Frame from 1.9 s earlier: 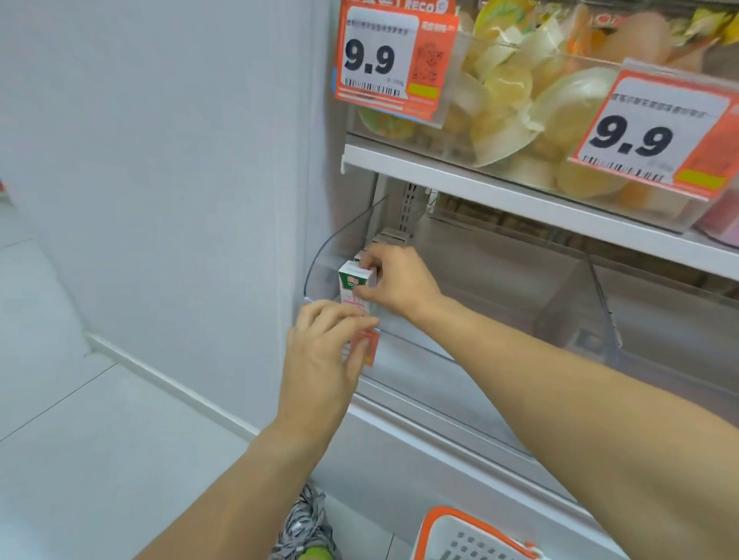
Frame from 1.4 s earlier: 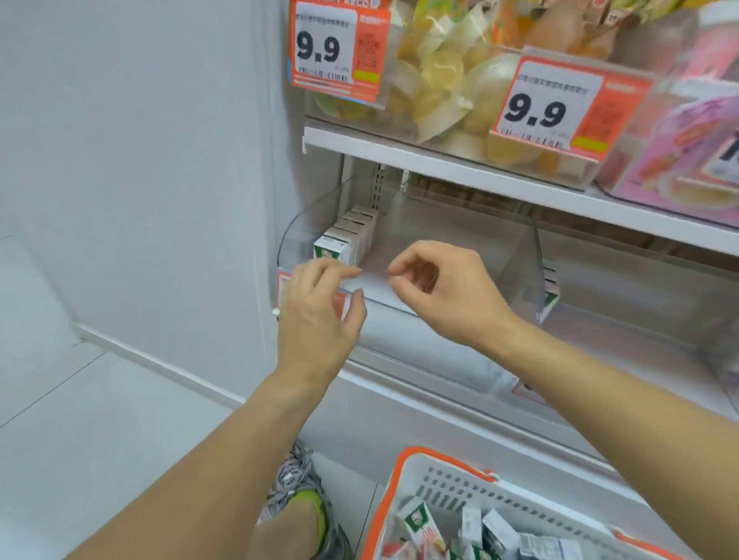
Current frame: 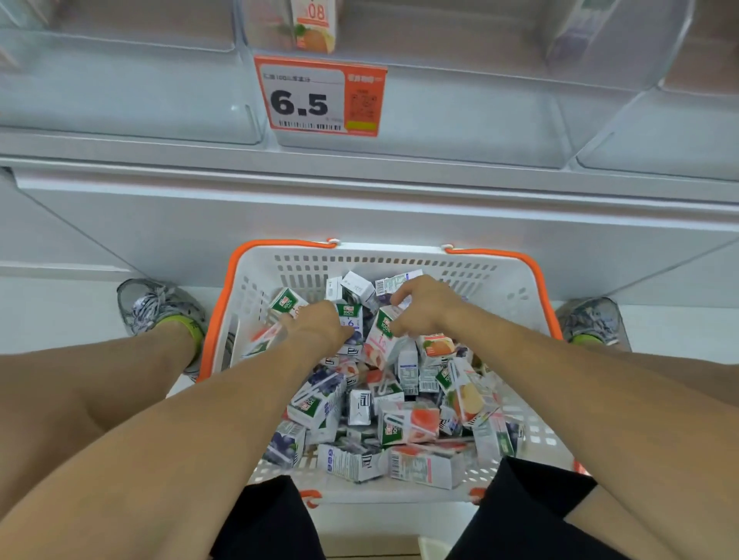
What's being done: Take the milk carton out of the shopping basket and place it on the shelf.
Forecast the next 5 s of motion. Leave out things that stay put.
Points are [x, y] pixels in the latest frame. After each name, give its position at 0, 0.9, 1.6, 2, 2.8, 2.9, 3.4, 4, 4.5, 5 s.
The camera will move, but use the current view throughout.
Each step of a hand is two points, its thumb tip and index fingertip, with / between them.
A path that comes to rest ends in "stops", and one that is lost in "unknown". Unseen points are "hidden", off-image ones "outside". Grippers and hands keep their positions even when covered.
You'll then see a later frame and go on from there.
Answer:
peach juice carton: [382, 336] [458, 267] [129, 28] outside outside stops
grape juice carton: [350, 322] [377, 241] [11, 43] outside outside [72, 18] outside outside [598, 27] [598, 27]
left hand: [353, 327]/[332, 331] [399, 254]/[395, 252] [58, 46]/[69, 25] outside outside [90, 38]/outside [601, 100]/outside [506, 104]/[532, 81] [550, 64]/[557, 57] [441, 321]/[434, 322]
right hand: [395, 329]/[396, 304] [488, 259]/[471, 227] outside outside outside outside outside [611, 6]/outside outside [472, 367]/[481, 352]

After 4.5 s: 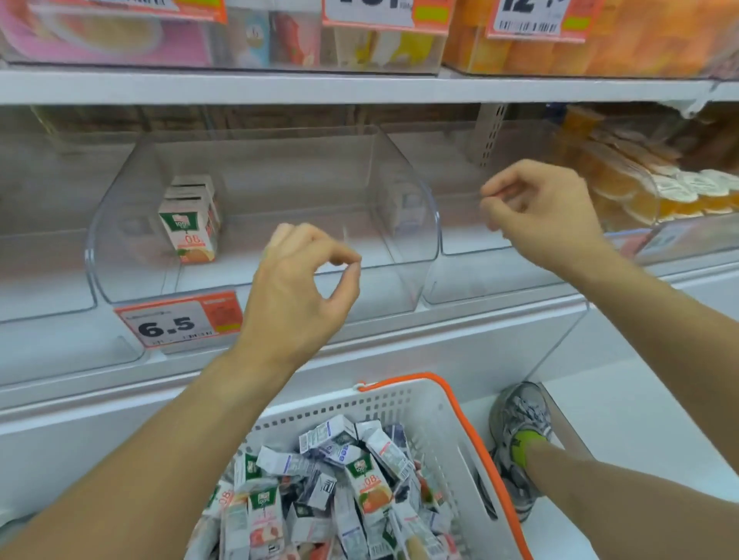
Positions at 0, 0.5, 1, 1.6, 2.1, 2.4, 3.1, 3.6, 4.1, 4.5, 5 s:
orange juice carton: [368, 483] [368, 483] [377, 479] [384, 475] [384, 399] [362, 370] [260, 344] [223, 307] [187, 182] [185, 211] [178, 223]
orange juice carton: [413, 533] [414, 548] [427, 527] [448, 472] [436, 399] [418, 360] [298, 353] [247, 341] [178, 228] [180, 252] [176, 264]
left hand: [352, 266]/[354, 261] [365, 470]/[361, 472] [400, 490]/[380, 457] [386, 498]/[380, 449] [424, 429]/[396, 400] [379, 385]/[370, 362] [304, 368]/[297, 320] [231, 351]/[223, 270] [80, 265]/[52, 219] [145, 300]/[89, 233] [146, 299]/[90, 237]
right hand: [486, 200]/[483, 198] [407, 516]/[417, 490] [425, 534]/[425, 500] [445, 486]/[467, 472] [423, 412]/[428, 397] [394, 374]/[378, 374] [306, 372]/[308, 339] [254, 371]/[264, 273] [187, 260]/[217, 172] [185, 268]/[177, 200] [181, 268]/[186, 203]

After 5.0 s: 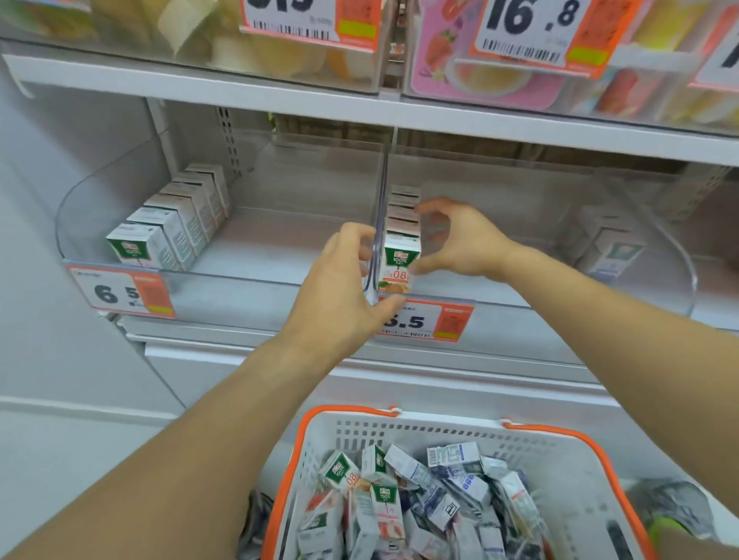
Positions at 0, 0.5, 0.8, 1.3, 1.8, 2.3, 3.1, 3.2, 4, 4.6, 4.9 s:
grape juice carton: hidden outside outside [472, 551] [466, 524] [465, 418] [416, 353] [401, 332] [376, 316] [414, 317] [526, 327]
orange juice carton: hidden hidden [512, 483] [506, 485] [520, 494] [508, 417] [479, 345] [482, 296] [407, 274] stops
left hand: [405, 295]/[379, 234] [493, 388]/[505, 391] [436, 491]/[431, 473] [491, 559]/[455, 547] [463, 519]/[455, 495] [491, 390]/[477, 407] [469, 353]/[450, 335] [438, 303]/[424, 310] [388, 278]/[396, 290] [428, 280]/[434, 279] [546, 283]/[545, 302]
right hand: [406, 270]/[415, 213] [515, 450]/[526, 448] [517, 508]/[514, 484] [496, 501]/[504, 477] [517, 475]/[516, 461] [511, 385]/[510, 384] [513, 322]/[484, 299] [519, 283]/[498, 257] [403, 283]/[412, 266] [430, 261]/[439, 253] [564, 348]/[551, 291]

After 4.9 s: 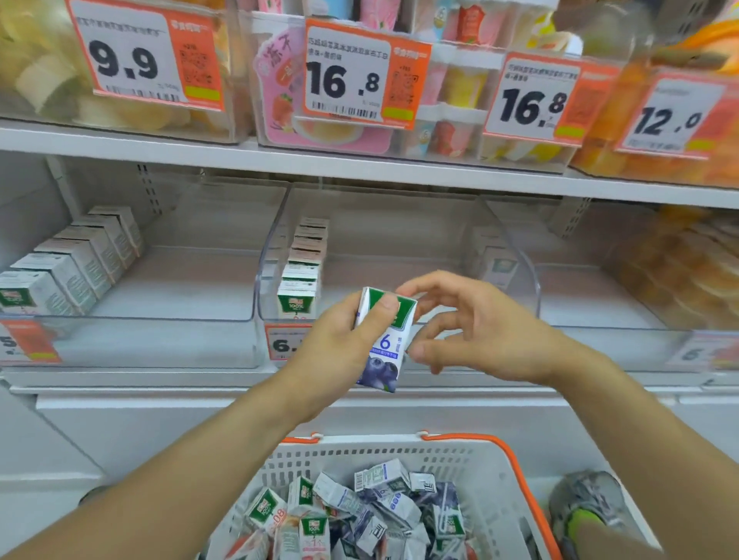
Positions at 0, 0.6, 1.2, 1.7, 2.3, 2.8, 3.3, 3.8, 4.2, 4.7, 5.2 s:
grape juice carton: [383, 339] [574, 271] [515, 275] [508, 282] stops
grape juice carton: hidden hidden hidden outside outside outside outside [432, 520] [391, 496] outside outside
peach juice carton: hidden hidden hidden outside outside outside outside [482, 508] [449, 498] [189, 339] outside
left hand: [393, 299]/[402, 316] [474, 334]/[471, 329] [473, 338]/[471, 333] [507, 414]/[508, 407] outside/[403, 539] outside/[410, 533] [413, 540]/[399, 524] [449, 490]/[432, 478] [418, 486]/[402, 437] [86, 320]/[105, 319] outside
right hand: [411, 354]/[400, 305] [583, 283]/[606, 255] [533, 274]/[534, 257] [546, 457]/[545, 453] outside outside/[484, 538] outside [469, 491]/[454, 500] [441, 466]/[426, 428] [230, 341]/[241, 301] outside

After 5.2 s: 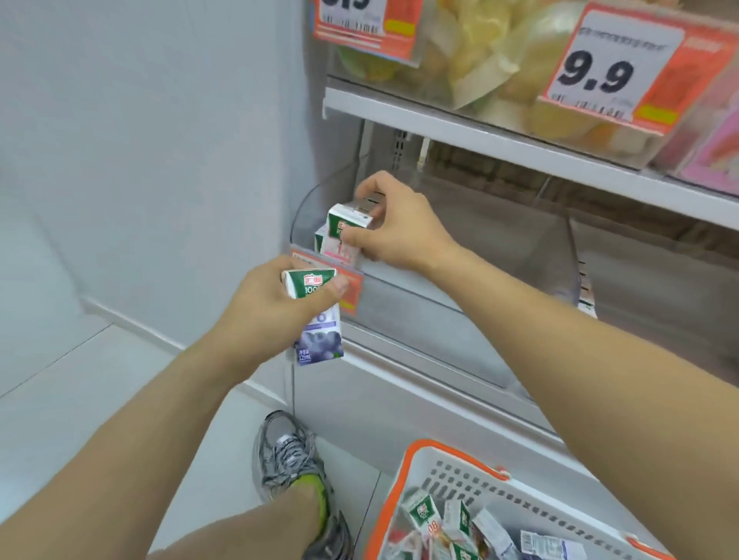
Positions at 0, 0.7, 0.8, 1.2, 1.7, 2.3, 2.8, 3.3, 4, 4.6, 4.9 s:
grape juice carton: [315, 315] [373, 333] [427, 350] outside outside outside outside stops
peach juice carton: [344, 233] [322, 252] [322, 252] [322, 252] hidden hidden hidden hidden hidden hidden hidden
left hand: [343, 278]/[326, 281] [396, 276]/[379, 287] [460, 288]/[429, 293] outside outside outside outside outside outside outside outside
right hand: [341, 236]/[354, 205] [414, 284]/[383, 259] [473, 337]/[438, 302] [732, 443]/outside outside outside outside outside outside outside outside

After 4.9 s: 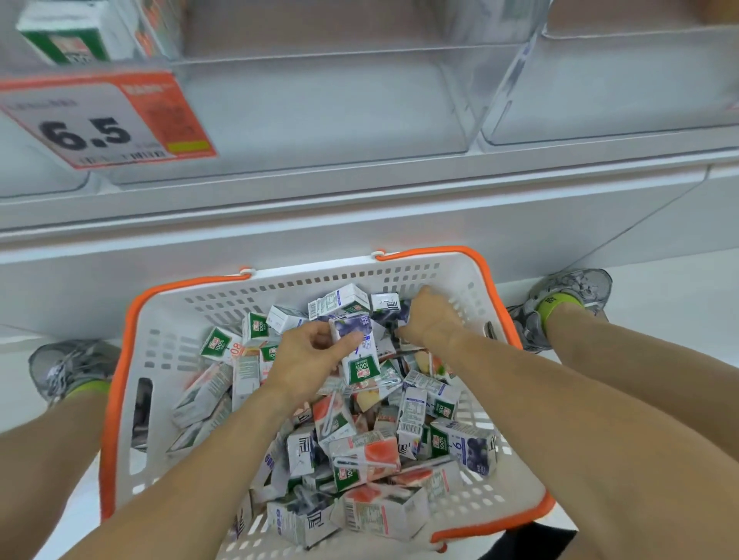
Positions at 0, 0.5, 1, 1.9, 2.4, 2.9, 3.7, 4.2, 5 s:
grape juice carton: [358, 349] [354, 344] [374, 260] [272, 202] [262, 166] [269, 193] [397, 105] outside outside
grape juice carton: [404, 316] [418, 336] [473, 259] [385, 153] [349, 145] [345, 179] [472, 152] outside [563, 52]
left hand: [363, 334]/[340, 351] [360, 325]/[331, 341] [425, 233]/[409, 236] [282, 205]/[292, 148] [270, 87]/[317, 123] [364, 210]/[337, 151] [467, 198]/[404, 59] [409, 85]/[413, 48] [399, 74]/[411, 50]
right hand: [404, 329]/[419, 302] [426, 327]/[427, 327] [466, 217]/[471, 238] [385, 183]/[382, 146] [360, 130]/[343, 116] [338, 143]/[329, 137] [476, 158]/outside outside [573, 28]/outside

